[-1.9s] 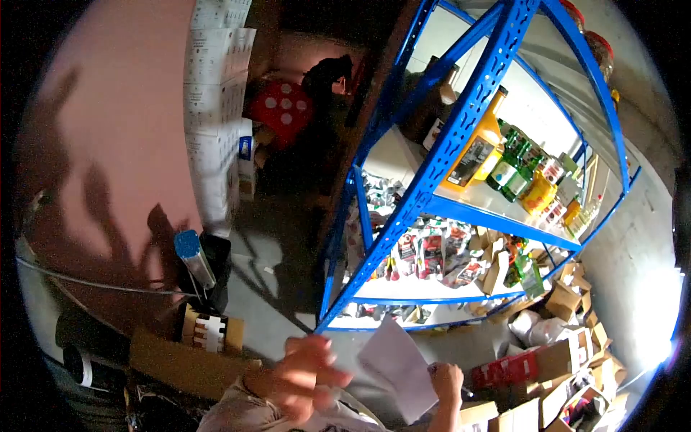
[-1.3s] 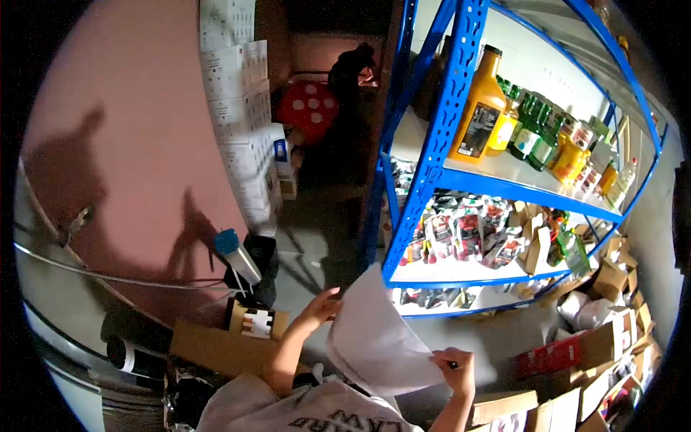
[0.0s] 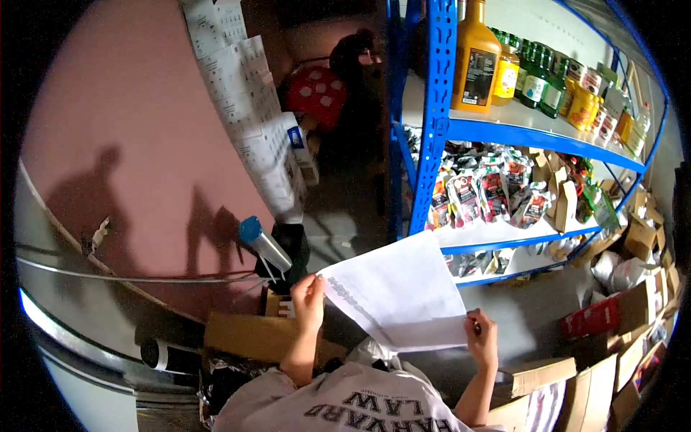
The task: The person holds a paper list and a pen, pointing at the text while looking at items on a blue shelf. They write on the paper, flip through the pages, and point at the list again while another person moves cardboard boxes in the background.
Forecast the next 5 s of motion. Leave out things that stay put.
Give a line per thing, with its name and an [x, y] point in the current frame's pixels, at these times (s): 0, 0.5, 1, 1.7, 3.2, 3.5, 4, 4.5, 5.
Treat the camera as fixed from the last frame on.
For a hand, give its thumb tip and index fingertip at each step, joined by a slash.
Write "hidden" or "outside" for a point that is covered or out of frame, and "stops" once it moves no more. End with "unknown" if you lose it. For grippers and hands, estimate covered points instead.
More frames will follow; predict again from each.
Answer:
white printed paper list: [399, 296] [395, 330] [401, 343] [412, 356] [411, 364] [410, 362] [402, 363] [399, 364] [406, 362]
black pen: [476, 327] [458, 340] [468, 347] [482, 358] [481, 365] stops
left hand: [320, 277]/[326, 276] [323, 293]/[328, 291] [339, 304]/[341, 299] [367, 324]/[341, 327] [361, 330]/[353, 327] [358, 327]/[350, 326] [353, 323]/[347, 323] [351, 328]/[347, 327] [363, 326]/[343, 329]
right hand: [469, 321]/[470, 320] [438, 334]/[443, 332] [452, 341]/[452, 337] [467, 354]/[467, 348] [467, 358]/[467, 355] stops

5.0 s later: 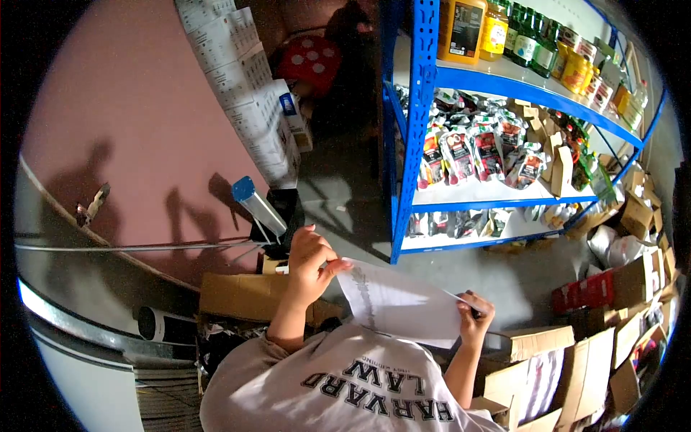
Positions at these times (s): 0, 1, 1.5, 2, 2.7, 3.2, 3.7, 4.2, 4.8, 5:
white printed paper list: [399, 303] [414, 244] [431, 248] [441, 256] [439, 253] [435, 246] [432, 247] [431, 255] [437, 264] [439, 267]
black pen: [475, 312] [493, 267] [509, 275] [520, 286] [523, 288] [520, 270] hidden hidden hidden hidden
left hand: [352, 260]/[332, 264] [361, 275]/[360, 263] [370, 297]/[365, 288] [378, 294]/[373, 286] [384, 290]/[378, 283] [378, 287]/[374, 279] [375, 291]/[371, 282] [372, 296]/[368, 285] [379, 302]/[376, 287] [381, 303]/[377, 288]
right hand: [459, 303]/[459, 300] [482, 248]/[474, 254] [500, 254]/[497, 252] [510, 262]/[502, 271] [539, 272]/[526, 270] [541, 266]/[525, 257] [521, 266]/[504, 252] [507, 285]/[494, 261] [511, 284]/[494, 271] [518, 284]/[497, 273]

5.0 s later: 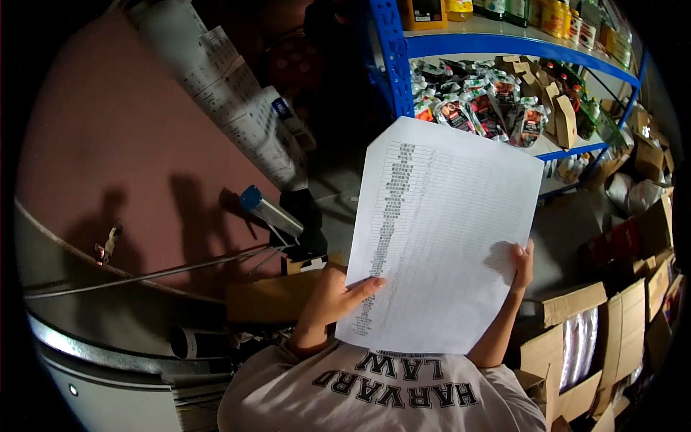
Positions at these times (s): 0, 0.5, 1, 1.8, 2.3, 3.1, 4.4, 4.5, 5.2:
white printed paper list: [438, 237] [437, 231] [435, 241] [438, 245] [439, 243] [441, 246] [412, 218] [420, 221] [424, 227]
black pen: hidden [523, 255] hidden hidden hidden hidden [503, 279] [469, 262] [452, 215]
left hand: [381, 282]/[377, 268] [380, 281]/[376, 267] [377, 284]/[372, 274] [379, 286]/[374, 278] [382, 286]/[378, 272] [382, 290]/[379, 279] [371, 255]/[370, 252] [377, 259]/[376, 256] [382, 262]/[379, 255]
right hand: [528, 243]/[505, 235] [555, 259]/[516, 248] [521, 245]/[511, 234] [518, 244]/[519, 252] [519, 248]/[512, 231] [528, 251]/[514, 236] [568, 293]/[528, 261] [525, 294]/[500, 272] [448, 243]/[448, 239]

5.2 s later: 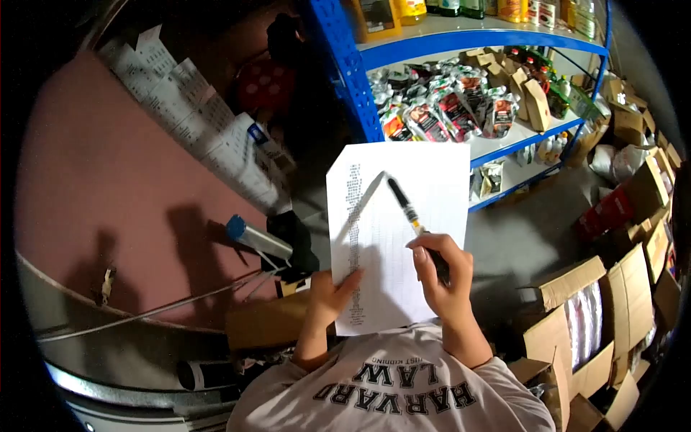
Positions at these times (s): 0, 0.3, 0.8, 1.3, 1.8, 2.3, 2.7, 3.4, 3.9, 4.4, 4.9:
white printed paper list: [397, 235] [412, 233] [427, 223] [408, 224] [378, 225] [378, 225] [376, 219] [368, 217] [373, 217] [374, 220] [380, 219]
black pen: [415, 221] [405, 211] [505, 197] [456, 173] [411, 185] [448, 192] [356, 237] [391, 245] [418, 240] [411, 274] [387, 243]
left hand: [360, 275]/[357, 268] [374, 263]/[369, 264] [389, 253]/[381, 256] [372, 255]/[356, 264] [345, 262]/[342, 261] [347, 264]/[337, 266] [338, 262]/[337, 261] [332, 269]/[330, 266] [337, 272]/[335, 271] [336, 271]/[335, 270] [336, 269]/[336, 276]
right hand: [415, 249]/[414, 245] [425, 249]/[423, 224] [498, 225]/[485, 212] [459, 212]/[444, 197] [424, 224]/[412, 221] [442, 230]/[429, 245] [391, 272]/[385, 276] [408, 277]/[395, 281] [431, 256]/[420, 263] [435, 258]/[423, 257] [440, 243]/[430, 246]

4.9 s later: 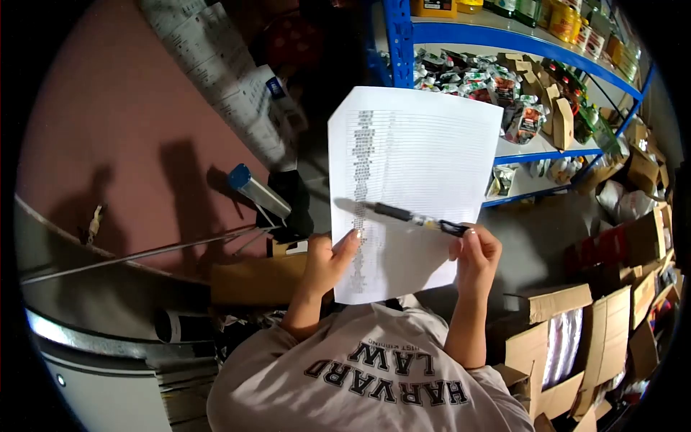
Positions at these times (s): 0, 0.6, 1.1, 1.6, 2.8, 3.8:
white printed paper list: [410, 192] [429, 210] [416, 189] [419, 218] [424, 271] [417, 203]
black pen: [416, 218] [517, 196] [545, 223] [466, 189] [491, 179] [445, 241]
left hand: [355, 235]/[352, 244] [380, 235]/[374, 233] [362, 225]/[361, 229] [374, 236]/[370, 237] [392, 262]/[385, 257] [368, 235]/[364, 241]
right hand: [470, 229]/[458, 230] [516, 234]/[518, 232] [526, 239]/[522, 227] [463, 233]/[454, 231] [508, 208]/[494, 209] [458, 252]/[454, 249]

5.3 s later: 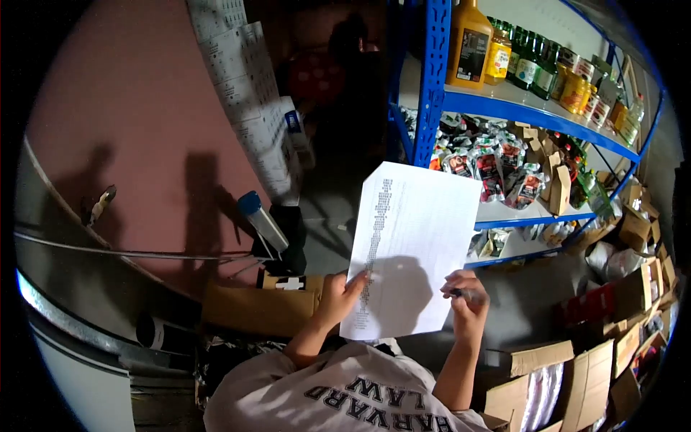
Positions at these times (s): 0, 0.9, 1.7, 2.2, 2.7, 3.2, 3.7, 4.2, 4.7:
white printed paper list: [410, 251] [411, 249] [404, 247] [413, 250] [417, 252] [416, 251] [425, 256] stops
black pen: [462, 294] [401, 357] [414, 375] [438, 371] [450, 375] [468, 341] [420, 349] [440, 340] [442, 315]
left hand: [366, 277]/[364, 280] [365, 273]/[365, 275] [357, 274]/[357, 282] [363, 276]/[360, 288] [369, 277]/[365, 287] [369, 274]/[365, 287] [377, 280]/[370, 294] [370, 279]/[365, 292] [373, 280]/[371, 287]
right hand: [456, 298]/[455, 287] [403, 324]/[411, 311] [429, 354]/[430, 340] [456, 371]/[448, 362] [461, 361]/[448, 359] [472, 325]/[452, 338] [452, 330]/[436, 339] [467, 326]/[441, 332] [496, 293]/[474, 303]

